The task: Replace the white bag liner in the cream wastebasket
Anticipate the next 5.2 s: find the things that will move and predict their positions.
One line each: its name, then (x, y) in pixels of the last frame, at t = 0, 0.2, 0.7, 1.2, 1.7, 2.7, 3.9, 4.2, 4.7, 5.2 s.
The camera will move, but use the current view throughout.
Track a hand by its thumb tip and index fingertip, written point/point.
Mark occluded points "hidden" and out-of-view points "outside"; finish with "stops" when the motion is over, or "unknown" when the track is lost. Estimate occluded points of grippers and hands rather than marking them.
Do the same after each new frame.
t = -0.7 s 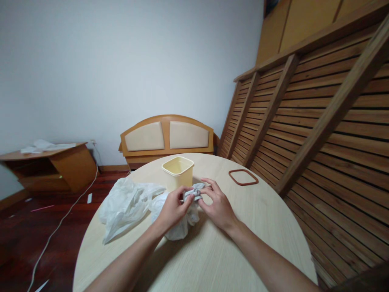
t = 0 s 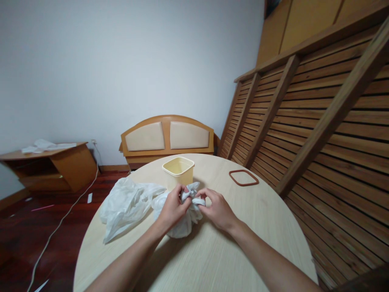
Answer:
knotted white plastic bag: (184, 217) (185, 217) (186, 216) (187, 219) (187, 217) (189, 218) (190, 218) (191, 217) (193, 215) (195, 214)
left hand: (189, 199)/(187, 195) (190, 198)/(188, 195) (188, 200)/(192, 193) (198, 203)/(196, 194) (195, 199)/(193, 192) (193, 202)/(195, 198) (193, 201)/(199, 197) (191, 199)/(192, 199) (193, 199)/(195, 196) (189, 197)/(190, 192)
right hand: (200, 204)/(197, 200) (199, 203)/(196, 201) (196, 201)/(197, 197) (197, 200)/(196, 197) (197, 199)/(198, 191) (198, 199)/(202, 198) (197, 201)/(196, 201) (196, 199)/(196, 200) (200, 199)/(199, 188) (203, 198)/(197, 195)

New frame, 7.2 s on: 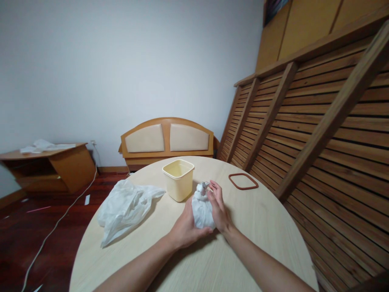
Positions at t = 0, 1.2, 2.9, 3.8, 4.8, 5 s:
knotted white plastic bag: (204, 210) (240, 198) (260, 195) stops
loose white plastic bag liner: (125, 209) (125, 209) (125, 209) (125, 209) (142, 208) (152, 216)
cream wastebasket: (179, 179) (179, 179) (179, 180) (197, 185) (196, 182) (196, 179)
right hand: (208, 190)/(208, 183) (235, 187)/(251, 174) (202, 206)/(202, 188) (202, 197)/(207, 183) (205, 188)/(200, 176) (206, 187)/(201, 174)

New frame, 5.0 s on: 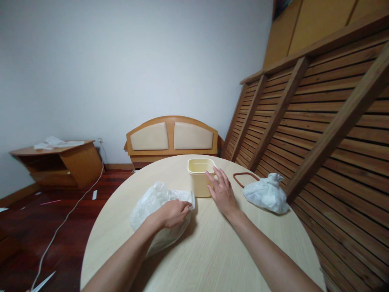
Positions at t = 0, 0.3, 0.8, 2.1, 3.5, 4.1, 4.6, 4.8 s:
loose white plastic bag liner: (159, 211) (165, 216) (168, 218) (187, 223) (195, 229) (208, 211) (212, 221) (213, 218)
left hand: (187, 208)/(191, 210) (185, 219)/(190, 207) (178, 217)/(183, 205) (187, 214)/(193, 201) (191, 194)/(186, 194) (198, 204)/(192, 182) (189, 224)/(195, 199) (181, 210)/(195, 200)
right hand: (211, 184)/(206, 171) (205, 200)/(200, 196) (197, 217)/(193, 219) (209, 205)/(205, 203) (193, 219)/(200, 183) (221, 190)/(220, 174) (210, 221)/(201, 193) (211, 226)/(198, 194)

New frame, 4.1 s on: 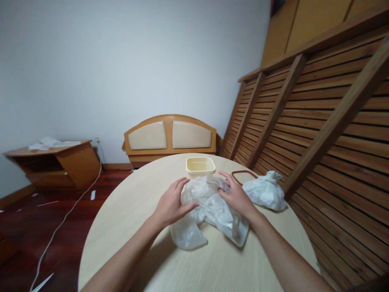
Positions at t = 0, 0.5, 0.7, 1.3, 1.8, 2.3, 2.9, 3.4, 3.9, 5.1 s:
loose white plastic bag liner: (207, 210) (210, 220) (211, 217) (217, 205) (221, 197) (224, 155) (209, 167) (208, 175) (210, 181) (217, 200)
cream wastebasket: (201, 170) (201, 170) (201, 170) (201, 170) (201, 170) (201, 170) (201, 170) (195, 177) (195, 184) (200, 193)
left hand: (197, 204)/(190, 181) (187, 223)/(193, 198) (180, 210)/(193, 199) (197, 202)/(194, 185) (204, 206)/(198, 180) (192, 207)/(192, 196) (191, 208)/(192, 200) (191, 208)/(192, 200) (186, 193)/(184, 182) (222, 192)/(222, 179)
right hand: (220, 189)/(218, 172) (208, 220)/(199, 192) (210, 225)/(197, 193) (219, 197)/(211, 184) (224, 180)/(217, 172) (227, 138)/(222, 130) (202, 154)/(196, 151) (191, 174)/(192, 166) (196, 182)/(200, 182) (222, 177)/(223, 180)

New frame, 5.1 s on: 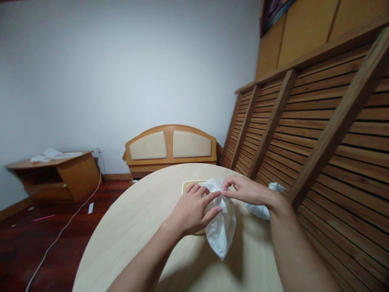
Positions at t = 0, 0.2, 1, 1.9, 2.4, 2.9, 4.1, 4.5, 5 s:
loose white plastic bag liner: (218, 217) (218, 218) (200, 195) (201, 202) (200, 203) (198, 205) (204, 209) (198, 212) (201, 211)
left hand: (222, 210)/(222, 194) (220, 208)/(222, 193) (180, 174)/(173, 184) (185, 182)/(184, 176) (176, 191)/(176, 186) (186, 184)/(187, 179) (177, 185)/(179, 179) (180, 183)/(180, 185) (182, 182)/(184, 176)
right hand: (222, 192)/(224, 195) (221, 189)/(224, 192) (216, 168)/(213, 159) (214, 171)/(211, 166) (216, 182)/(220, 188) (213, 182)/(216, 186) (220, 173)/(218, 170) (210, 177)/(211, 174) (212, 185)/(214, 187)

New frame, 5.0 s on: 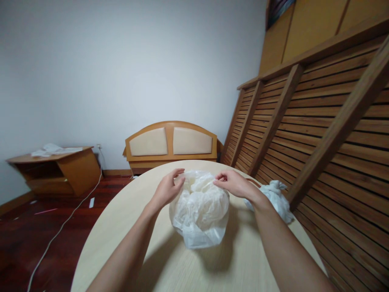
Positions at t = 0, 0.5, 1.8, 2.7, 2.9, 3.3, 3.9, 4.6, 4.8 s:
loose white plastic bag liner: (201, 208) (207, 202) (200, 207) (200, 201) (200, 201) (200, 210) (198, 211) (198, 217) (202, 222)
cream wastebasket: (199, 213) (199, 213) (199, 213) (199, 213) (199, 213) (199, 213) (197, 212) (197, 216) (199, 221)
left hand: (182, 179)/(184, 173) (179, 180)/(180, 178) (190, 210)/(186, 188) (180, 208)/(179, 188) (178, 211)/(178, 187) (176, 214)/(176, 186) (178, 221)/(176, 186) (179, 209)/(184, 208) (186, 217)/(191, 219)
right hand: (212, 181)/(215, 183) (224, 169)/(221, 166) (204, 214)/(206, 182) (194, 243)/(196, 245) (198, 248)/(198, 249) (215, 211)/(211, 208) (209, 214)/(216, 184) (217, 207)/(213, 193) (222, 183)/(219, 180)

